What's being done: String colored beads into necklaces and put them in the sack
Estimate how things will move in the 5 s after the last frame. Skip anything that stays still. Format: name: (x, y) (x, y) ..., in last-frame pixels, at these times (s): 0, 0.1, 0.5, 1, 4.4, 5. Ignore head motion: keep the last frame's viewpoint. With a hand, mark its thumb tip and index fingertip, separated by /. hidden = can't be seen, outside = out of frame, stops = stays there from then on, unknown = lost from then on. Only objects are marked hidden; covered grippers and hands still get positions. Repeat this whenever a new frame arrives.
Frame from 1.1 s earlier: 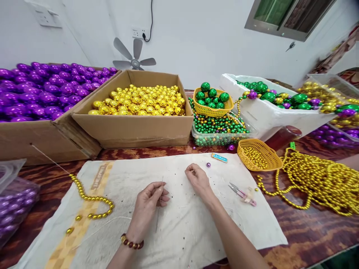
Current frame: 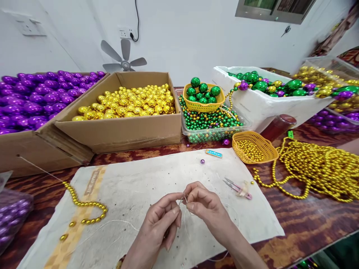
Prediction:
left hand: (178, 206)/(184, 194) (178, 207)/(184, 196) (178, 210)/(185, 198) (178, 212)/(185, 198) (132, 176)/(137, 172) (11, 128)/(26, 128)

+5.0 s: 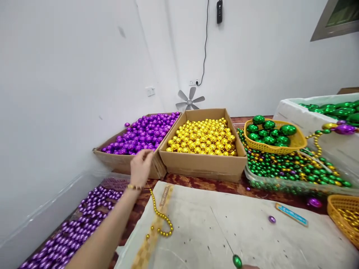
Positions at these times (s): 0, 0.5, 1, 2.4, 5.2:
long beading needle: hidden hidden (229, 229) (238, 241) hidden
large purple bead: hidden hidden (211, 195) (233, 210) (219, 208)
left hand: (156, 155)/(158, 154) (154, 143)/(152, 140) (211, 201)/(209, 186) (228, 209)/(229, 199) (218, 207)/(220, 198)

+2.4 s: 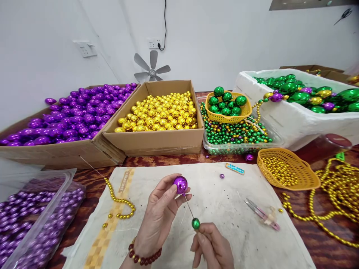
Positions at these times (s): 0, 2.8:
large purple bead: (181, 185) (168, 186)
left hand: (176, 185)/(179, 175) (166, 186)/(170, 176)

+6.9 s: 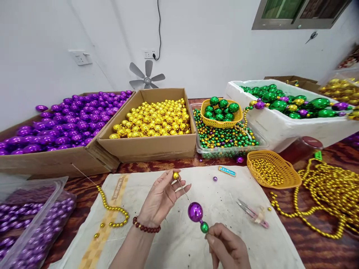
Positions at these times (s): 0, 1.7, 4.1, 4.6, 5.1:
long beading needle: hidden hidden hidden (218, 209) (201, 223)
large purple bead: hidden (149, 224) hidden (141, 220) (141, 220)
small gold bead: (176, 176) (158, 221) hidden (151, 220) (151, 220)
large green bead: hidden hidden (230, 153) (204, 192) (193, 183)
left hand: (173, 173)/(179, 171) (164, 219)/(164, 225) (228, 152)/(228, 146) (202, 197)/(204, 181) (188, 178)/(189, 168)

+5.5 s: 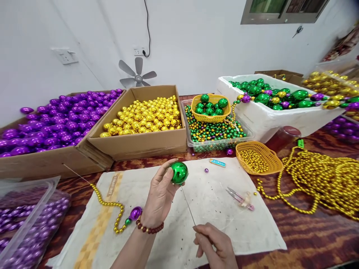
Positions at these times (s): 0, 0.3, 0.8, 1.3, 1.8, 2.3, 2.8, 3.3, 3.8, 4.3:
long beading needle: (188, 206) (188, 205) (189, 204) (189, 203) (194, 200) (210, 182) (195, 182) (190, 183) (187, 181) (184, 175)
large green bead: (178, 173) (180, 176) (183, 185) (182, 182) (191, 185) (212, 198) (202, 199) (198, 202) (196, 200) (193, 187)
small purple bead: (206, 170) (206, 170) (206, 170) (206, 170) (206, 170) (208, 169) (187, 167) (183, 166) (183, 168) (186, 181)
left hand: (172, 169)/(176, 160) (175, 173)/(176, 163) (181, 187)/(180, 172) (175, 182)/(176, 169) (188, 185)/(186, 172) (210, 169)/(212, 169) (186, 164)/(189, 163) (182, 165)/(184, 163) (183, 167)/(183, 161) (185, 166)/(186, 168)
right hand: (200, 234)/(193, 233) (197, 227)/(190, 226) unknown

